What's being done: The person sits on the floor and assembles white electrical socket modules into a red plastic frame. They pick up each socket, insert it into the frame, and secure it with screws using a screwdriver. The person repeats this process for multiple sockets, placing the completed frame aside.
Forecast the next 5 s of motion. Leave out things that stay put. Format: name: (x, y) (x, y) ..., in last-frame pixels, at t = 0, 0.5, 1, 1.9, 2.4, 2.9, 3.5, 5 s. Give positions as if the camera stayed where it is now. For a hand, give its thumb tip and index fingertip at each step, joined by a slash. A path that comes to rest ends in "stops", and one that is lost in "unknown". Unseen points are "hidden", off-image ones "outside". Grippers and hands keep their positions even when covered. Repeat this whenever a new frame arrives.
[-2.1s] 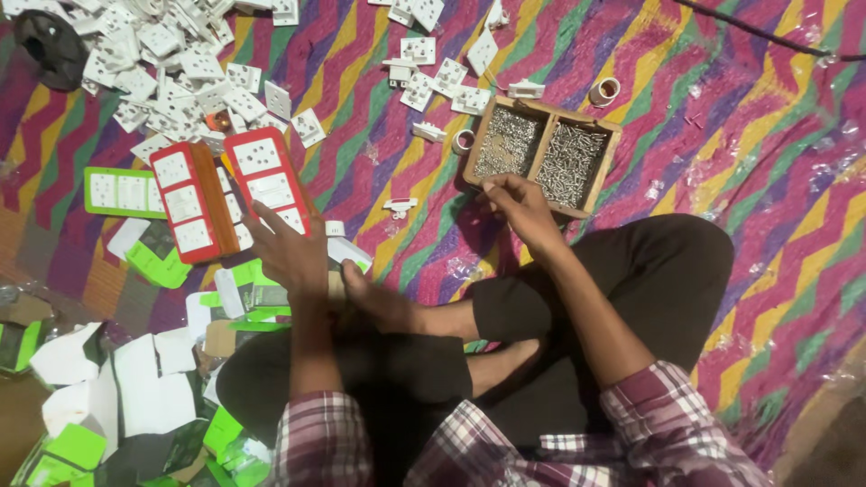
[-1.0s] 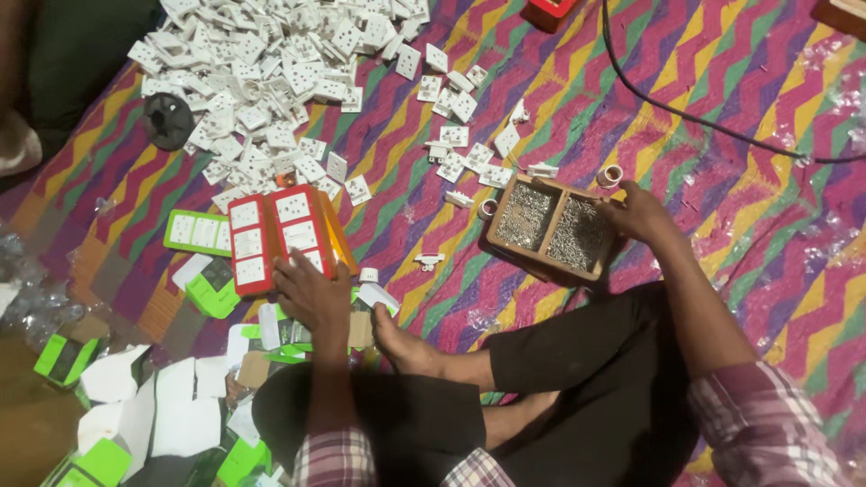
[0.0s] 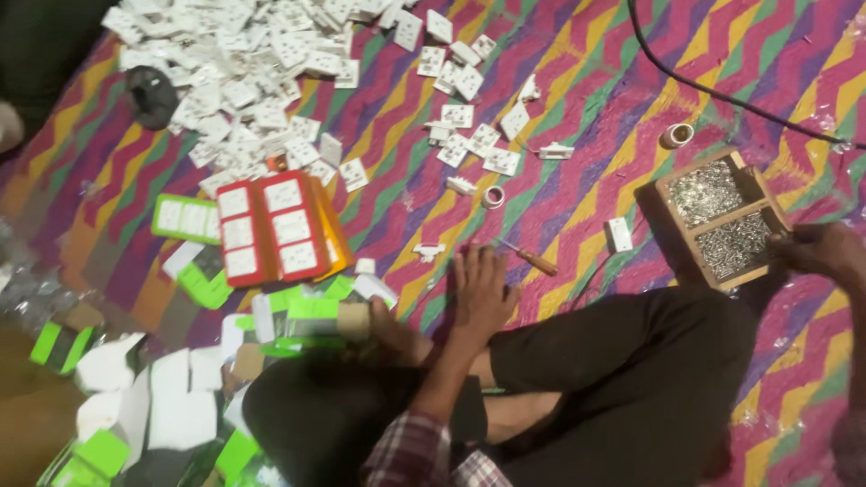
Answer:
wooden two-compartment screw tray: (721, 221) (662, 240) stops
red three-slot faceplate: outside outside (542, 63) (496, 263) (457, 338) (451, 341) (367, 344) (369, 350)
wooden switch box base with orange sides: outside outside (503, 11) (475, 277) (444, 322) (463, 320) (383, 320) (386, 319)
white square socket module: (514, 120) (514, 120) (514, 120) (514, 120) (514, 120) (470, 161) (415, 348) (372, 351)
left hand: (516, 286)/(501, 252) (532, 309)/(514, 274) (530, 311)/(507, 276) (497, 334)/(474, 297) (430, 339)/(438, 312) (436, 340)/(434, 310) (377, 327)/(374, 301) (382, 365)/(337, 319)

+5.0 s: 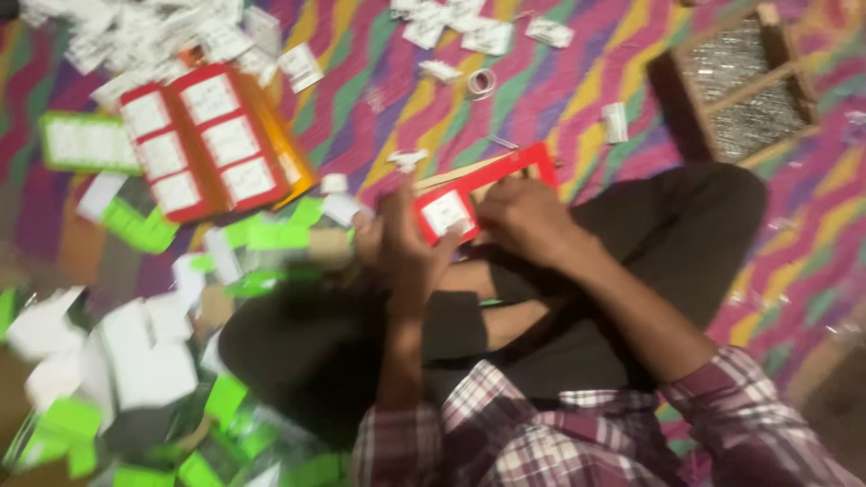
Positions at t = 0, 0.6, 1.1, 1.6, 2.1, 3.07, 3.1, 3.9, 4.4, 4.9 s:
red three-slot faceplate: (487, 193) (521, 250) (511, 246) (526, 248) (527, 249) (521, 258) (521, 258) (491, 287) (437, 285) (472, 282)
white square socket module: (447, 216) (473, 250) (462, 246) (483, 251) (491, 249) (492, 255) (492, 255) (473, 251) (448, 239) (457, 238)
left hand: (456, 231)/(409, 183) (483, 243)/(481, 218) (470, 240)/(468, 223) (477, 251)/(461, 210) (482, 249)/(466, 207) (470, 240)/(472, 211) (470, 241)/(472, 212) (453, 236)/(463, 225) (416, 244)/(441, 209) (444, 229)/(446, 209)
right hand: (487, 230)/(487, 218) (706, 111)/(714, 100) (607, 111)/(614, 92) (621, 84)/(618, 70) (559, 154)/(557, 151) (491, 242)/(482, 231) (491, 243)/(482, 232) (548, 45)/(544, 30) (551, 40)/(548, 30) (451, 220)/(444, 209)

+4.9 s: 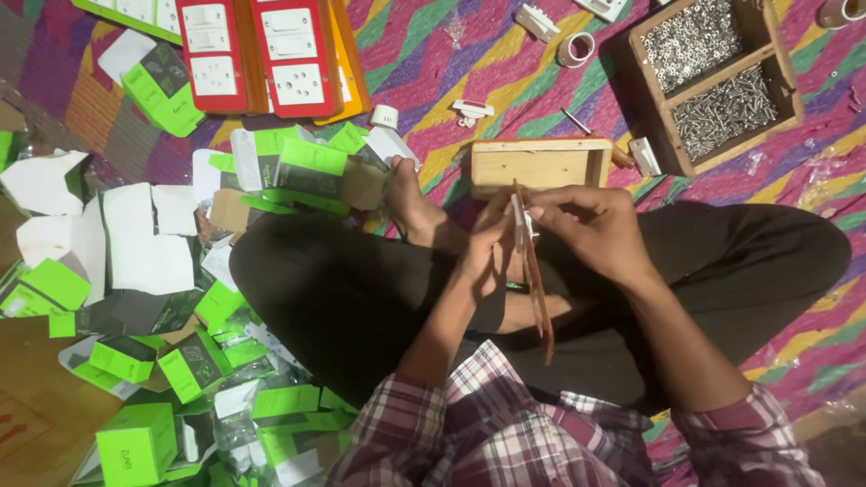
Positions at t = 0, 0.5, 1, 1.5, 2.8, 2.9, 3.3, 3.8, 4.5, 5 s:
red three-slot faceplate: (533, 273) (528, 278) (537, 276) (543, 286) (567, 280) (577, 269) (583, 253) (564, 186) (532, 151) (528, 152)
white square socket module: (522, 226) (525, 228) (523, 226) (534, 237) (526, 232) (532, 235) (531, 267) (535, 235) (526, 213) (517, 208)
left hand: (517, 215)/(523, 196) (518, 224)/(533, 196) (526, 216)/(527, 202) (529, 221)/(542, 196) (524, 219)/(523, 190) (534, 225)/(521, 186) (539, 261)/(545, 229) (535, 230)/(528, 191) (526, 208)/(511, 176) (530, 220)/(495, 162)
right hand: (537, 212)/(532, 200) (540, 219)/(540, 206) (537, 218)/(530, 209) (550, 207)/(541, 200) (531, 205)/(530, 196) (529, 202)/(533, 184) (673, 135)/(678, 131) (743, 101)/(747, 92) (550, 225)/(560, 224) (540, 219)/(555, 202)

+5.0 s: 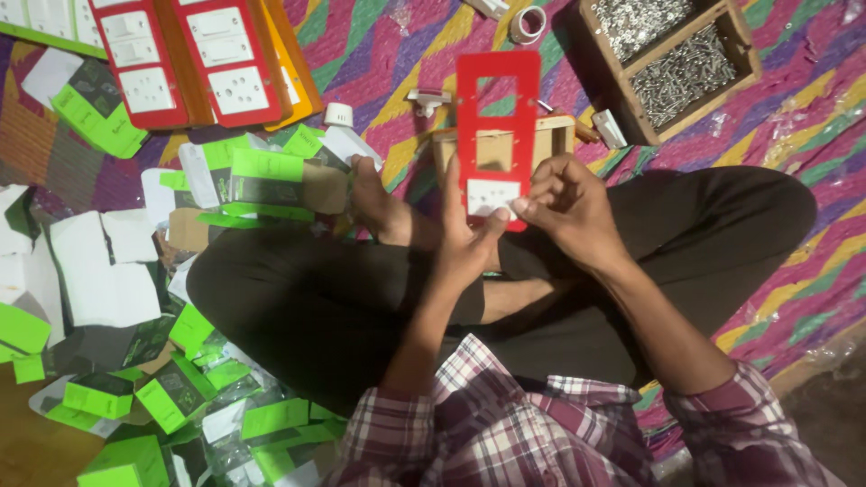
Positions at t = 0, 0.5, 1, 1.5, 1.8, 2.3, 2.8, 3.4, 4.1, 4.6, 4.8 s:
red three-slot faceplate: (497, 142) (482, 156) (472, 143) (476, 147) (478, 153) (474, 156) (484, 157) (477, 164) (481, 166) (478, 158) (474, 154)
white square socket module: (492, 199) (484, 213) (477, 208) (483, 211) (487, 215) stops
left hand: (506, 209)/(465, 155) (462, 221)/(489, 159) (452, 220)/(482, 153) (480, 229)/(481, 158) (485, 230)/(481, 161) (482, 236)/(481, 162) (484, 238)/(485, 159) (485, 237)/(477, 163) (483, 248)/(480, 165) (487, 236)/(475, 165) (492, 237)/(476, 161)
right hand: (516, 207)/(529, 188) (608, 22)/outside (616, 29)/(612, 45) (503, 211)/(506, 202) (498, 222)/(500, 206) (502, 230)/(501, 213) (504, 231)/(502, 217) (504, 216)/(499, 210) (514, 209)/(509, 208) (499, 212)/(494, 201) (505, 207)/(498, 195)

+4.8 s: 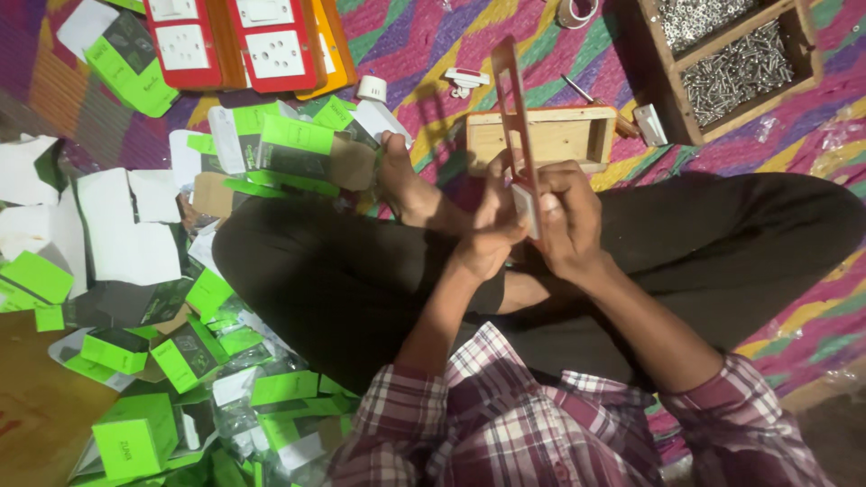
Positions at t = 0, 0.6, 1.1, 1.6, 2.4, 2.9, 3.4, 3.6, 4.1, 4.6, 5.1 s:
red three-slot faceplate: (517, 141) (502, 154) (514, 127) (577, 235) (594, 207) (593, 212) (586, 223) (585, 222) (594, 214) (582, 161) (496, 121)
white square socket module: (525, 211) (510, 204) (474, 178) (525, 221) (541, 221) (537, 221) (539, 220) (542, 220) (545, 224) (519, 198) (503, 187)
narrow white switch module: outside outside outside (544, 217) (564, 210) (559, 214) (561, 215) (563, 215) (565, 218) (544, 179) (499, 148)
left hand: (526, 228)/(515, 149) (554, 213)/(512, 141) (500, 173)/(452, 108) (531, 228)/(560, 154) (568, 251)/(558, 186) (563, 239)/(551, 190) (563, 239)/(552, 188) (565, 240)/(558, 190) (574, 251)/(568, 194) (559, 214)/(531, 155) (461, 157)/(520, 138)
right hand: (546, 198)/(538, 185) (529, 180)/(528, 190) outside (553, 213)/(532, 171) (743, 77)/(754, 62) (643, 145)/(645, 137) (567, 204)/(565, 189) (573, 201)/(576, 186) (570, 203)/(582, 187) outside outside

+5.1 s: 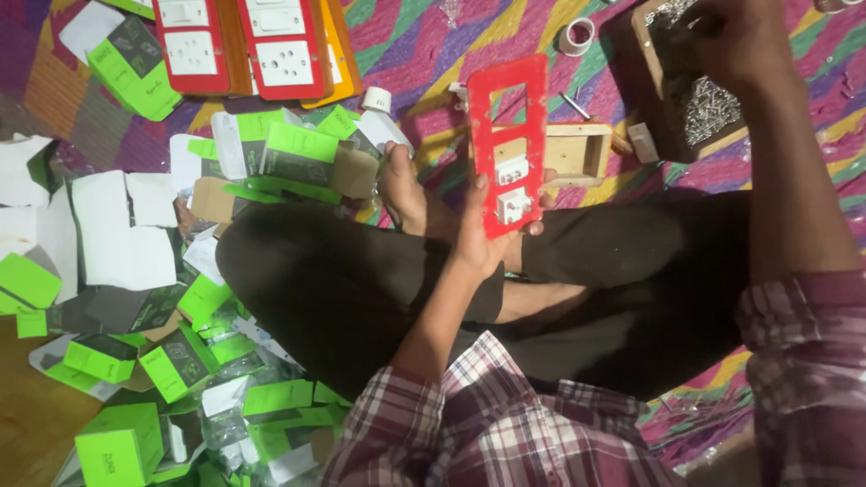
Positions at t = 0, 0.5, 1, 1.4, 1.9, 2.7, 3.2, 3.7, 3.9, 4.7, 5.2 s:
red three-slot faceplate: (507, 145) (520, 147) (519, 148) (512, 147) (520, 147) (521, 154) (525, 153) (510, 154) (507, 154) (489, 151) (483, 150)
white square socket module: (513, 206) (520, 206) (520, 208) (518, 207) (518, 208) (522, 211) (522, 211) (509, 201) (505, 199) (494, 206) (489, 207)
narrow white switch module: (511, 170) (519, 171) (519, 171) (514, 169) (518, 169) (520, 172) (522, 172) (510, 164) (507, 162) (492, 166) (486, 165)
left hand: (475, 177)/(528, 161) (484, 177)/(520, 173) (483, 177)/(525, 175) (471, 170)/(538, 175) (477, 165)/(542, 179) (483, 171)/(536, 185) (485, 171)/(546, 185) (472, 163)/(535, 185) (471, 159)/(532, 179) (449, 167)/(512, 170) (440, 165)/(514, 170)
right hand: (679, 38)/(682, 21) (549, 176)/(552, 161) (545, 177)/(543, 167) (548, 175)/(548, 155) (547, 175)/(545, 163) (539, 174)/(543, 165) (549, 175)/(550, 166) (530, 176)/(533, 165) (525, 175)/(526, 162) (528, 206)/(533, 152) (554, 184)/(530, 199)

